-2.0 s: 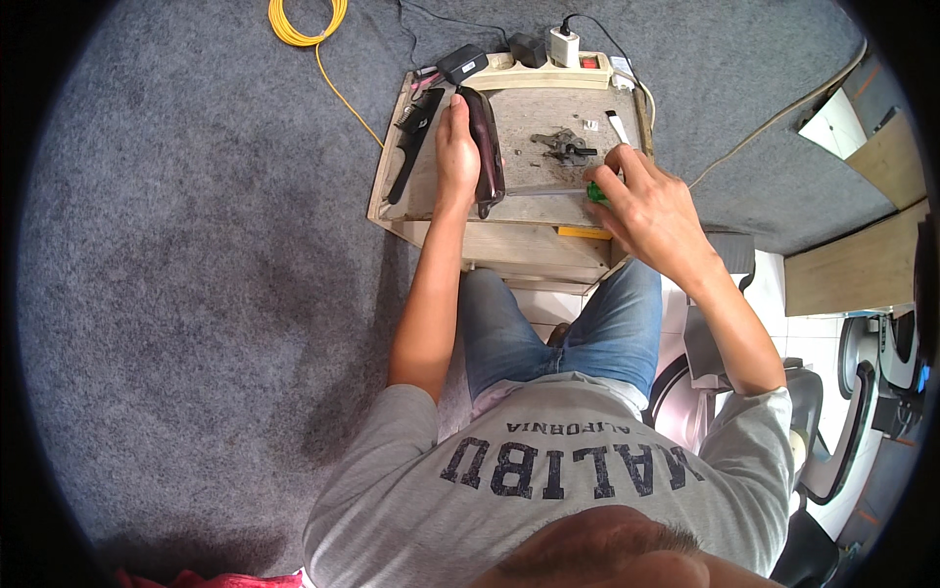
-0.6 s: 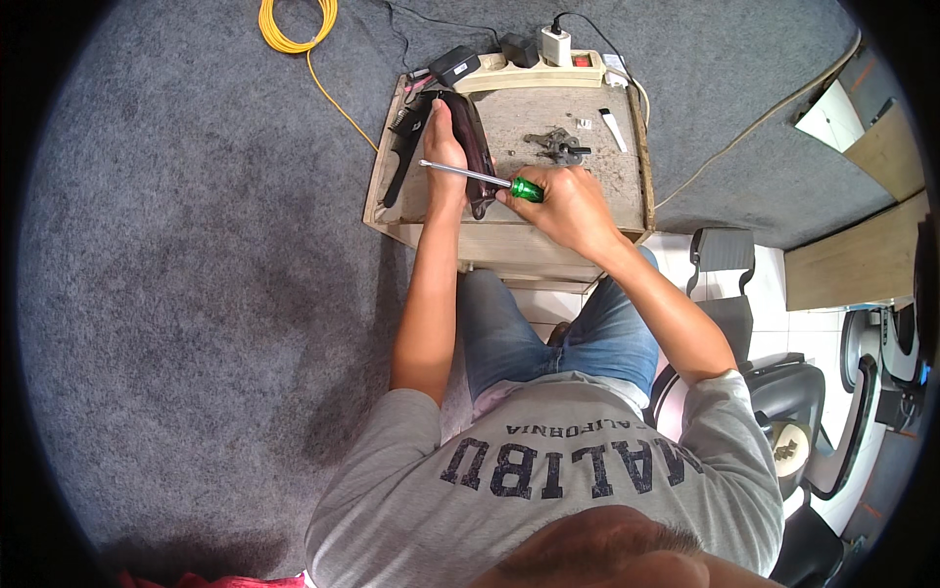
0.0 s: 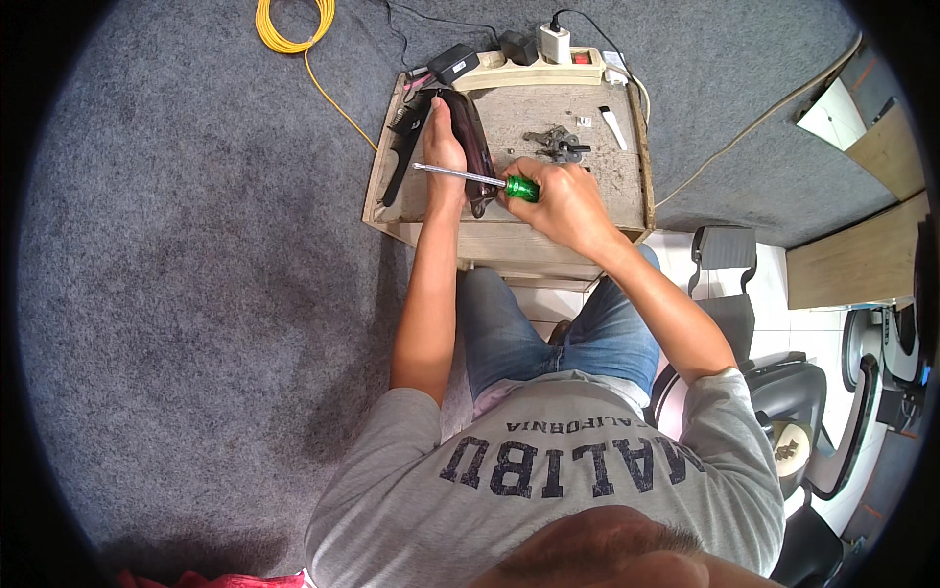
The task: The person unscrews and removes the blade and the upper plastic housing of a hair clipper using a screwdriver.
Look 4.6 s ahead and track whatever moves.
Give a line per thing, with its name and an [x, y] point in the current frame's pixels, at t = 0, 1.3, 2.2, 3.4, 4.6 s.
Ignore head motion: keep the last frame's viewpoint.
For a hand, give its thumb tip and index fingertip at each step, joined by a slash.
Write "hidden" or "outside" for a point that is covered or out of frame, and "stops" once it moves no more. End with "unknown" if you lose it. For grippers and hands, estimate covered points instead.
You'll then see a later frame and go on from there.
green-handled screwdriver: [513, 185] [584, 210] [577, 199] stops
left hand: [428, 98]/[467, 116] [433, 99]/[473, 116] [450, 96]/[481, 119] stops
right hand: [507, 197]/[513, 184] [588, 227]/[578, 206] [569, 217]/[561, 199] [589, 213]/[564, 176] [593, 202]/[540, 157]

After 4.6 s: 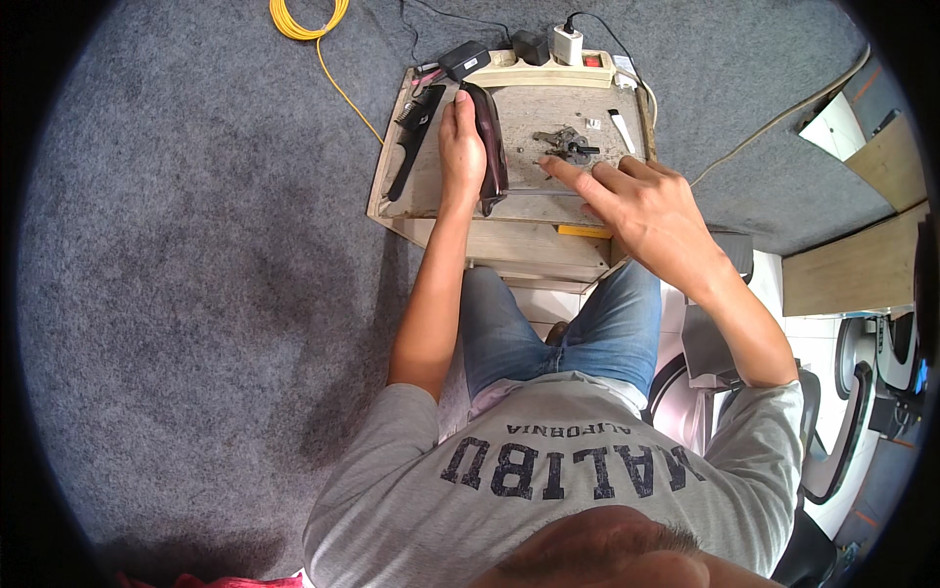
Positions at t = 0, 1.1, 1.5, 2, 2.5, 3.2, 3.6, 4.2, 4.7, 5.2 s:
green-handled screwdriver: [585, 197] [585, 195] [582, 195] [583, 189] [595, 176] [533, 183] [529, 191] [534, 191] [532, 200] [530, 200]
right hand: [602, 204]/[552, 156] [604, 205]/[545, 160] [594, 206]/[548, 153] [597, 203]/[554, 146] [574, 187]/[581, 173] [517, 193]/[519, 183] [522, 200]/[523, 183] [518, 197]/[524, 184] [523, 207]/[521, 184] [520, 206]/[521, 187]

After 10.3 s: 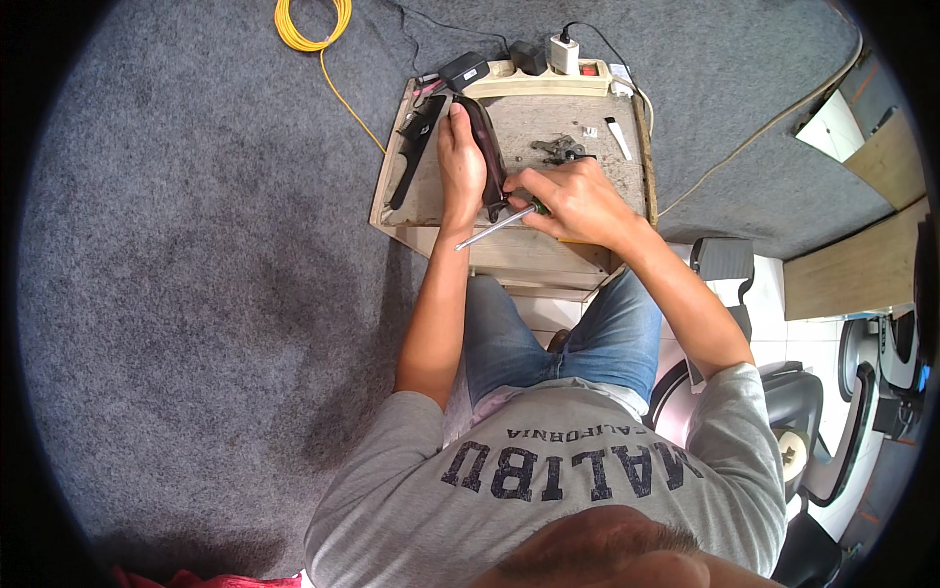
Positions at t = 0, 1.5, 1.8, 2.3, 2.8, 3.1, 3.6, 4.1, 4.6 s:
hair clipper body: [489, 157] [484, 158] [489, 159] [496, 161] [503, 162] [507, 162] stops
green-handled screwdriver: [533, 207] [532, 191] [526, 186] [530, 162] [530, 156] [533, 149] [533, 149] [529, 149] [545, 149]
maroon clipper housing cover: [498, 151] [497, 151] [501, 150] [509, 145] [516, 144] [518, 139] [518, 151] [519, 140] [522, 152]
left hand: [450, 106]/[472, 112] [447, 113]/[472, 113] [457, 108]/[483, 120] [465, 115]/[485, 118] [485, 116]/[491, 111] [490, 115]/[491, 108] [485, 116]/[491, 108] [485, 118]/[492, 107] [486, 119]/[500, 117]
right hand: [525, 214]/[525, 195] [510, 198]/[518, 173] [508, 197]/[522, 182] [507, 171]/[519, 154] [509, 161]/[521, 137] [513, 158]/[524, 135] [513, 162]/[519, 141] [511, 163]/[522, 138] [523, 159]/[527, 141]

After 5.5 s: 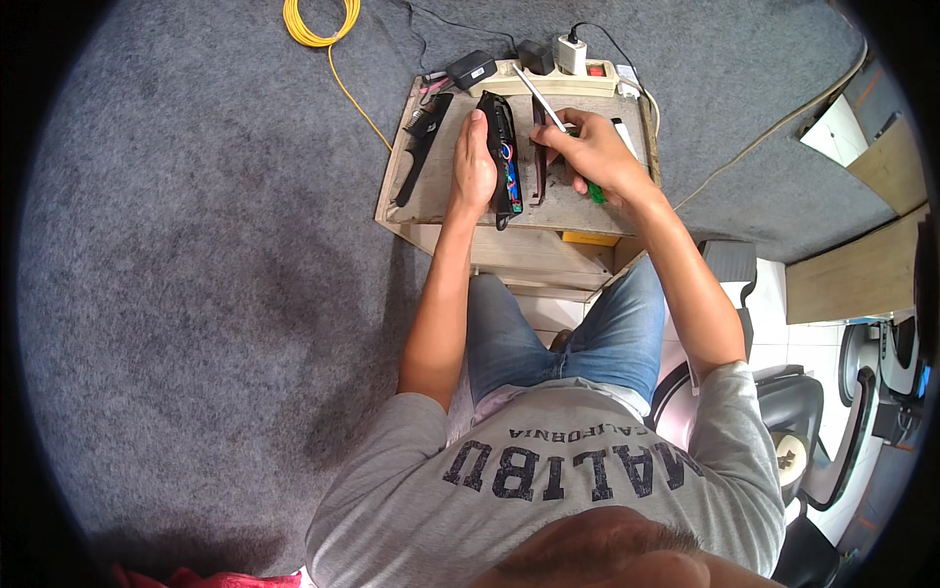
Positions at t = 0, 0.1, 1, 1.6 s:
green-handled screwdriver: [568, 134] [577, 127] [604, 136] [576, 179]
maroon clipper housing cover: [539, 151] [554, 147] [581, 123] [582, 130]
right hand: [534, 132]/[542, 138] [545, 127]/[552, 134] [579, 137]/[607, 133] [578, 199]/[568, 165]

